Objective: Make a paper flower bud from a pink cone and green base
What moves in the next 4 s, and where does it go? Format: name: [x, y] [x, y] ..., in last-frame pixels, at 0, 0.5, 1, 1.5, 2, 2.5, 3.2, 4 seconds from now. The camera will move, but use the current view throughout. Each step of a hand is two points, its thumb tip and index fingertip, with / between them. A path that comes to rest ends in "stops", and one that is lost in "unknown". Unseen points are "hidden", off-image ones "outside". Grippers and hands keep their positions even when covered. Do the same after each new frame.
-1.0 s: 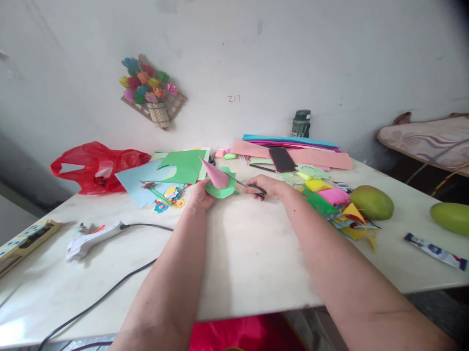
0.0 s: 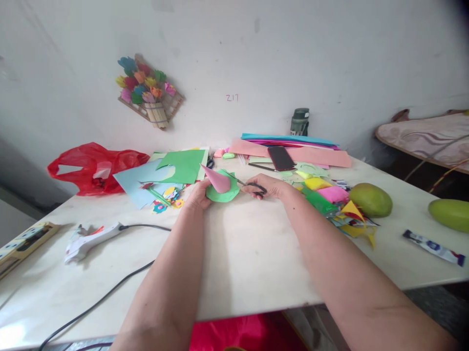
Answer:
pink paper cone with green base: [221, 184] [222, 187] [223, 189] [224, 190] [226, 191] [223, 192] [220, 194] [218, 194]
right hand: [241, 190]/[248, 194] [242, 192]/[249, 194] [242, 193]/[248, 195] [242, 192]/[249, 194] [241, 192]/[247, 195] [240, 195]/[249, 197] [240, 199]/[252, 199] [242, 201]/[247, 202]

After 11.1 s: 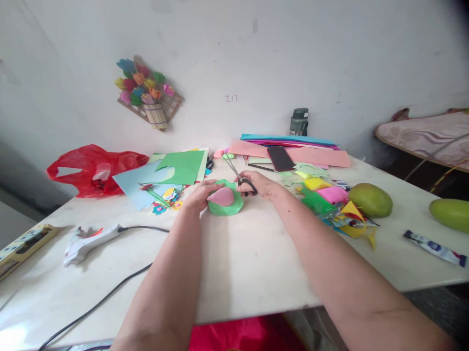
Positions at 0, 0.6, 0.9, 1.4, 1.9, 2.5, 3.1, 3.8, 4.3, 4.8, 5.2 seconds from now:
pink paper cone with green base: [224, 197] [228, 177] [224, 176] [227, 181] [225, 178] [215, 179] stops
black-handled scissors: [240, 177] [249, 168] [246, 168] [249, 167] [245, 168] [249, 177] [246, 187] [243, 187] stops
left hand: [224, 185]/[221, 184] [221, 186]/[224, 175] [218, 182]/[217, 171] [219, 184]/[220, 177] [216, 176]/[220, 171] [209, 175]/[209, 169] stops
right hand: [237, 190]/[236, 182] [241, 175]/[244, 168] [236, 175]/[242, 170] [239, 176]/[245, 169] [236, 177]/[242, 170] [243, 186]/[247, 183] [243, 193]/[248, 194] [239, 194]/[244, 196] [238, 192]/[244, 196] [236, 192]/[241, 195] [237, 191]/[240, 195]

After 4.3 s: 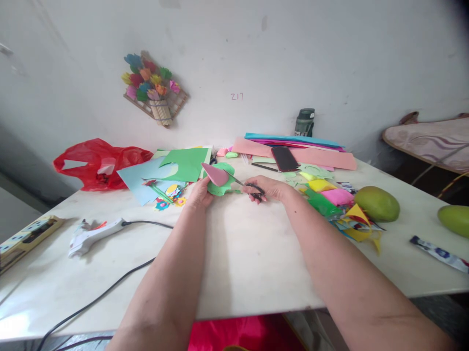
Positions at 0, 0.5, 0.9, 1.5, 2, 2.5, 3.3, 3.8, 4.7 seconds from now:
pink paper cone with green base: [219, 178] [219, 177] [218, 177] [219, 177] [218, 177] [218, 177] [221, 185] [222, 188] [224, 189]
left hand: [214, 173]/[216, 169] [214, 173]/[215, 168] [214, 174]/[214, 169] [214, 172]/[215, 168] [215, 174]/[216, 170] [213, 177]/[216, 171] [216, 177]/[215, 176] [221, 177]/[221, 179] [224, 178]/[220, 178]

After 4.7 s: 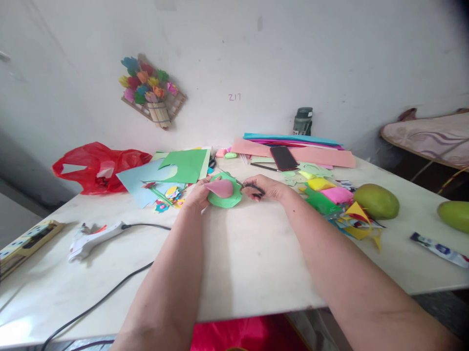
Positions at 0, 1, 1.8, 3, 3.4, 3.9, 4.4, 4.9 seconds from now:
right hand: [243, 192]/[247, 193] [247, 194]/[251, 195] [244, 196]/[250, 194] [236, 197]/[239, 195] stops

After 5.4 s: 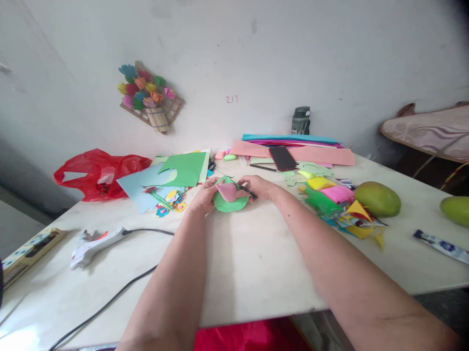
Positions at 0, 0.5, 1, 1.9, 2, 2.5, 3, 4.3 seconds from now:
pink paper cone with green base: [230, 194] [229, 195] [228, 199] [230, 179] [227, 179] [230, 186] [225, 176] [216, 174]
black-handled scissors: [239, 187] [239, 186] [246, 174] [252, 168] [248, 169] [250, 171] [245, 171] [239, 185]
left hand: [226, 183]/[226, 181] [225, 185]/[224, 185] [228, 186]/[226, 186] [223, 187]/[226, 178] [220, 184]/[222, 176] [223, 185]/[224, 180] [217, 180]/[215, 174] [210, 178]/[206, 178]
right hand: [233, 196]/[235, 188] [234, 196]/[236, 186] [241, 187]/[242, 179] [246, 178]/[248, 169] [242, 180]/[245, 172] [242, 179]/[246, 173] [237, 180]/[243, 171] [232, 188]/[242, 195]

